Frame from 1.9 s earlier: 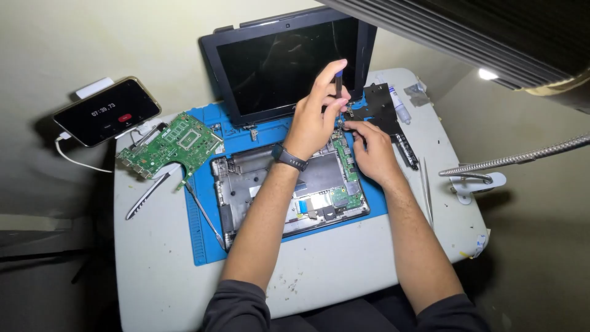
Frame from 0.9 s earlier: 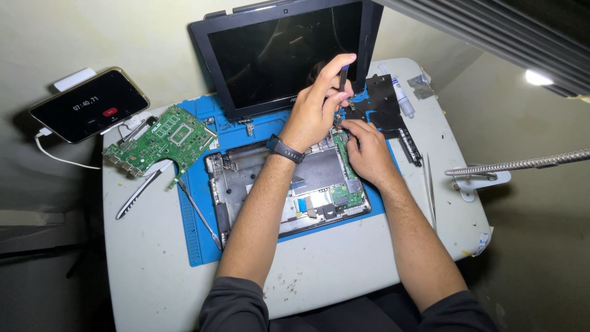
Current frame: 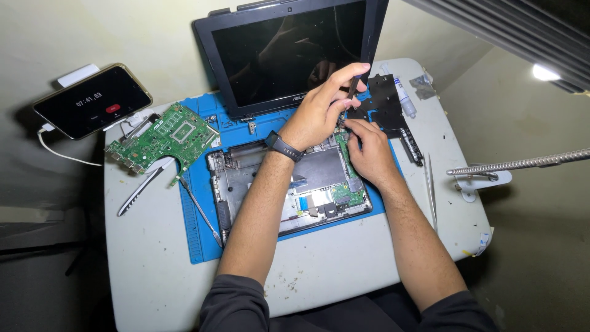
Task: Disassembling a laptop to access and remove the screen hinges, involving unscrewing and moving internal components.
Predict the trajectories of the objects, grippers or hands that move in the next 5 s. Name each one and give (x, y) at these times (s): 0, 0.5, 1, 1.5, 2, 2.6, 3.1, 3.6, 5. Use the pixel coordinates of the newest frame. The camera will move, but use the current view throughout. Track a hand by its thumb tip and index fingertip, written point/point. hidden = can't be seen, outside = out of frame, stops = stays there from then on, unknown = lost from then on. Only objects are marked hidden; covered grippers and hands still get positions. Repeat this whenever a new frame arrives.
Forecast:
left hand: (347, 97)/(364, 67) (362, 99)/(374, 66) (347, 100)/(364, 61) (352, 102)/(361, 58) (349, 102)/(366, 61) (353, 105)/(363, 61) (347, 99)/(362, 60) (347, 102)/(358, 57) (352, 106)/(360, 59)
right hand: (354, 135)/(344, 121) (349, 139)/(345, 125) (341, 142)/(348, 119) stops

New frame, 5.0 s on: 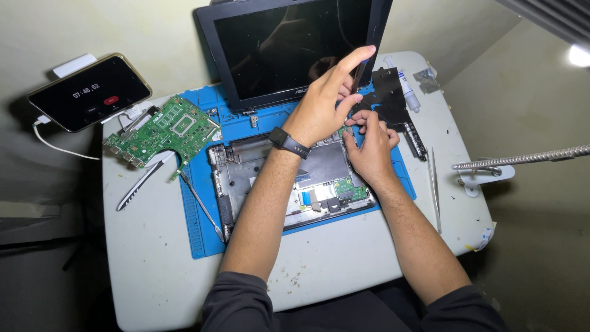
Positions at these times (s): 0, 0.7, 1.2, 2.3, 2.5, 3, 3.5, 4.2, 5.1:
black precision screwdriver with blue cap: (355, 85) (356, 84) (356, 86) (357, 89) (358, 91) (357, 88) (324, 67) (317, 65) (344, 77)
left hand: (358, 99)/(367, 49) (351, 91)/(366, 49) (353, 97)/(369, 52) (354, 95)/(372, 58) (358, 97)/(376, 61) (357, 99)/(369, 56) (336, 73)/(310, 29) (331, 69)/(303, 27) (353, 86)/(342, 36)
right hand: (347, 137)/(353, 121) (346, 136)/(354, 117) (346, 136)/(354, 117) (347, 136)/(352, 117) (347, 135)/(353, 117) (346, 137)/(354, 116) (345, 130)/(350, 117) (351, 123)/(357, 117) (378, 112)/(378, 105)

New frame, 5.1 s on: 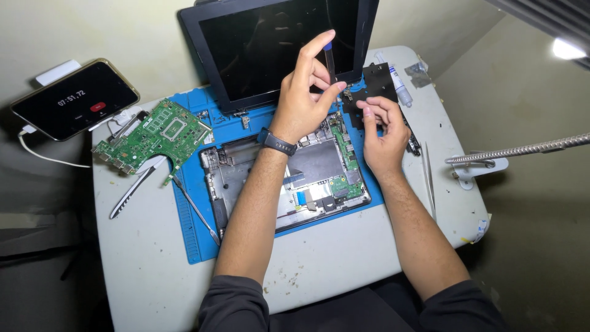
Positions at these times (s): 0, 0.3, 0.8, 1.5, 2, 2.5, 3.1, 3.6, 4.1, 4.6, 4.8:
black precision screwdriver with blue cap: (333, 75) (344, 82) (355, 95) (365, 100) (360, 96) stops
left hand: (342, 84)/(328, 34) (350, 92)/(345, 44) (357, 102)/(366, 60) (364, 103)/(384, 69) (355, 101)/(378, 64) (363, 103)/(377, 64) (357, 100)/(377, 63) (357, 100)/(375, 64) (357, 100)/(374, 60) (354, 101)/(377, 63) (359, 104)/(376, 61)
right hand: (369, 109)/(369, 102) (360, 112)/(358, 104) (365, 111)/(361, 106) (361, 118)/(360, 109) (358, 120)/(357, 111) (357, 119)/(358, 110) (349, 128)/(356, 110) stops

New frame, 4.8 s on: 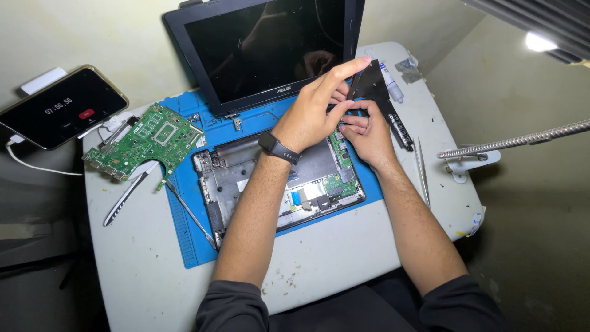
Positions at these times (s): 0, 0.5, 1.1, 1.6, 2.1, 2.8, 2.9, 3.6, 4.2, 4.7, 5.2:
black precision screwdriver with blue cap: (350, 93) (352, 94) (352, 94) (354, 94) (353, 93) (354, 94) (352, 94) (353, 94) (350, 94) (329, 77) (313, 66)
left hand: (350, 103)/(365, 59) (350, 103)/(368, 63) (357, 105)/(370, 62) (351, 104)/(368, 61) (350, 104)/(368, 62) (353, 104)/(371, 61) (351, 102)/(370, 62) (349, 106)/(368, 63) (356, 106)/(366, 63) (340, 85)/(323, 37) (327, 73)/(295, 27)
right hand: (341, 128)/(349, 107) (341, 130)/(350, 107) (342, 129)/(351, 107) (342, 130)/(349, 107) (343, 129)/(349, 106) (344, 130)/(349, 106) (343, 130)/(349, 106) (342, 130)/(349, 107) (347, 123)/(348, 111) (352, 116)/(348, 109) (337, 120)/(340, 112)

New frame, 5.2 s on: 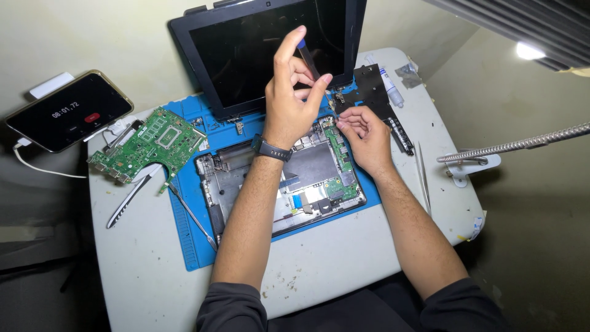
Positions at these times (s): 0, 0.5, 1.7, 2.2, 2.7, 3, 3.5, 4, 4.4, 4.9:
black precision screwdriver with blue cap: (314, 71) (331, 80) (353, 105) (363, 122) (364, 125) (356, 117) stops
left hand: (328, 77)/(297, 33) (342, 89)/(324, 41) (357, 119)/(365, 71) (364, 126)/(385, 93) (371, 132)/(387, 97) (357, 121)/(373, 92) (360, 120)/(376, 97) (364, 119)/(376, 94) (366, 123)/(371, 99) (368, 126)/(373, 98)
right hand: (338, 124)/(341, 116) (348, 116)/(353, 106) (364, 110)/(362, 107) (351, 116)/(350, 117) (344, 121)/(341, 112) (352, 123)/(349, 115) (351, 121)/(352, 110) (354, 123)/(352, 119) (347, 124)/(348, 116) (347, 124)/(348, 119)

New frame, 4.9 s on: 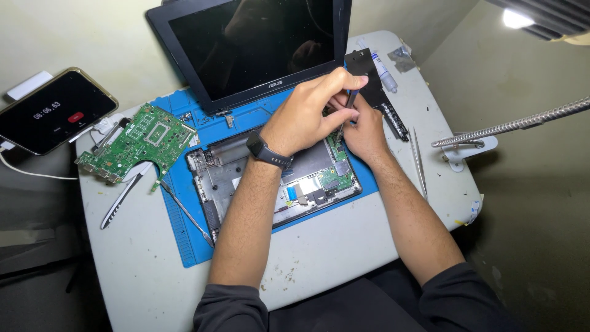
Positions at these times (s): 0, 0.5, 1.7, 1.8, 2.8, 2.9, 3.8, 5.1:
right hand: (340, 111)/(340, 106) (338, 110)/(341, 105) (338, 111)/(337, 104) (337, 111)/(336, 103) (340, 112)/(339, 111) (340, 111)/(339, 110) (342, 113)/(339, 110) (345, 127)/(338, 119)

